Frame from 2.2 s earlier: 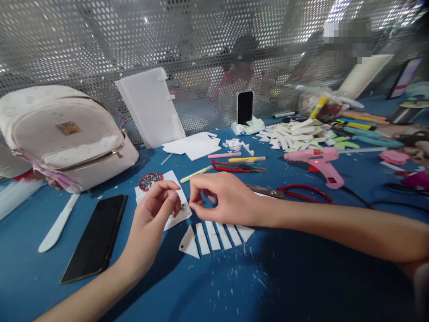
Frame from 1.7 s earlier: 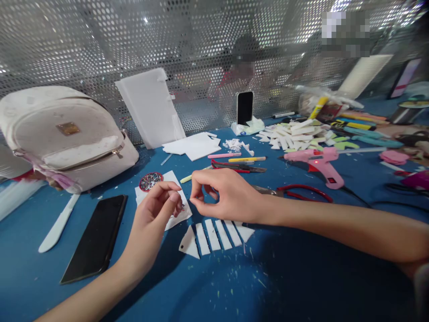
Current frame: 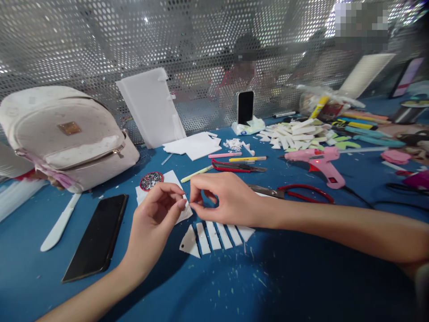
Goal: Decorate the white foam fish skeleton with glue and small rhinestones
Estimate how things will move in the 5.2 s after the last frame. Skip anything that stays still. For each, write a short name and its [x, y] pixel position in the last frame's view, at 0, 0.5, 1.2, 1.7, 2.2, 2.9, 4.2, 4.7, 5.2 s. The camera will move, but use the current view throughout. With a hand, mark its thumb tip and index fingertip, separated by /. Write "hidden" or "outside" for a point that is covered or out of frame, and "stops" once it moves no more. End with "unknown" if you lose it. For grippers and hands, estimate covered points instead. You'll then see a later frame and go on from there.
thin clear thread: [188, 202] [186, 203] [180, 201] [180, 200] [183, 198] [185, 204] [173, 217] [169, 241] [148, 232]
left hand: [184, 198]/[183, 196] [184, 198]/[181, 199] [168, 194]/[167, 196] [160, 185]/[158, 185] [167, 183]/[165, 181] [156, 184]/[154, 180] [91, 210]/[92, 200] unknown
right hand: [195, 205]/[198, 206] [193, 205]/[190, 206] [193, 209]/[192, 209] [193, 225]/[192, 222] [204, 228]/[201, 223] [208, 241]/[202, 235] [206, 236]/[201, 242] [206, 269]/[230, 274] [186, 286]/[158, 250]

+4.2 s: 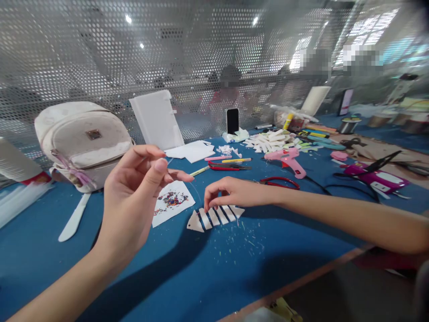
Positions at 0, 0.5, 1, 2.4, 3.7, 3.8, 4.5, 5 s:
thin clear thread: [192, 183] [194, 191] [183, 184] [176, 170] [198, 192] stops
left hand: [167, 160]/[164, 158] [159, 157]/[156, 153] [158, 155]/[156, 153] [149, 146]/[144, 144] [190, 191]/[194, 198] stops
right hand: [210, 206]/[207, 212] [213, 222]/[229, 227] [202, 226]/[180, 210] [197, 200]/[189, 215] [203, 194]/[199, 206] [203, 194]/[199, 206] [204, 193]/[198, 203] [202, 198]/[197, 199]

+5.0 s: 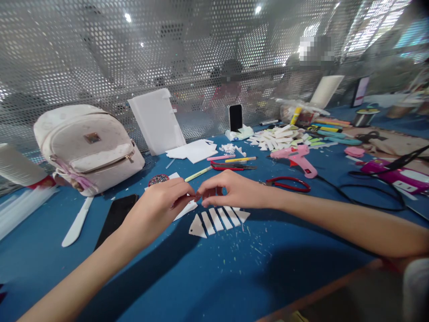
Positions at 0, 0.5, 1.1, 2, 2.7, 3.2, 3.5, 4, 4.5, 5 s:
left hand: [190, 196]/[194, 203] [194, 199]/[196, 205] [194, 199]/[197, 205] [197, 196]/[199, 192] [198, 189]/[199, 188] [198, 205]/[200, 203] [202, 193]/[198, 191] [204, 193]/[198, 197] [204, 190]/[198, 190] [202, 189]/[197, 195]
right hand: [202, 204]/[198, 204] [201, 198]/[202, 198] [204, 197]/[205, 199] [203, 199]/[206, 198] [203, 197]/[206, 196] [205, 195]/[207, 195] [203, 198]/[205, 199] [204, 196]/[204, 198] [203, 196]/[202, 196] [205, 192]/[205, 192]

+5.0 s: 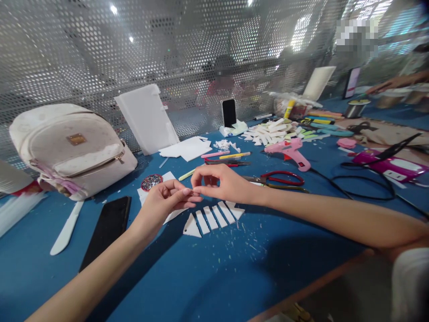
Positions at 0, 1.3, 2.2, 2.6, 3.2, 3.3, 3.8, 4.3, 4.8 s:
thin clear thread: [192, 190] [190, 176] [192, 185] [189, 189] [188, 185] [186, 183] [183, 175] [183, 165] [188, 164]
left hand: [194, 188]/[189, 194] [187, 181]/[181, 188] [185, 181]/[182, 188] [189, 183]/[184, 190] [183, 180]/[181, 186] [178, 176]/[177, 182] [165, 167]/[167, 173] [160, 166]/[165, 172] [175, 177]/[175, 185]
right hand: [196, 191]/[197, 191] [198, 166]/[200, 168] [195, 187]/[193, 184] [193, 196]/[195, 197] [196, 190]/[197, 191] [197, 188]/[198, 189] [198, 180]/[200, 181] [202, 162]/[204, 165] [213, 142]/[215, 146]

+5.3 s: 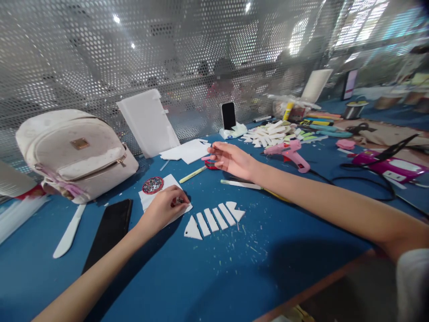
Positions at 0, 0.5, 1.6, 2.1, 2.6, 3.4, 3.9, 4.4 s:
thin clear thread: [197, 175] [198, 174] [191, 195] [192, 198] [193, 200] [191, 195] [188, 197] [187, 195]
left hand: [188, 204]/[188, 206] [186, 198]/[186, 201] [187, 195]/[183, 192] [190, 197]/[186, 192] [191, 199]/[186, 195] [187, 197]/[182, 193] [185, 195]/[179, 190] [184, 193]/[179, 189]
right hand: [213, 144]/[215, 147] [215, 143]/[221, 148] [193, 193]/[189, 184] [193, 197]/[189, 188] [194, 200]/[190, 194] [194, 192]/[190, 186] [200, 186]/[184, 177] [199, 191]/[180, 182]

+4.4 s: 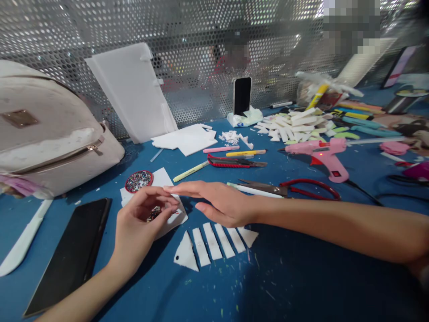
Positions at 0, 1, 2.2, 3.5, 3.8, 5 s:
left hand: [176, 204]/[169, 197] [179, 206]/[180, 205] [179, 206]/[183, 205] [174, 203]/[169, 196] [172, 202]/[167, 195] [179, 206]/[178, 207]
right hand: [197, 206]/[169, 192] [200, 209]/[167, 187] [191, 200]/[176, 196] [192, 197]/[194, 200] [194, 199]/[196, 201] [189, 210]/[190, 208]

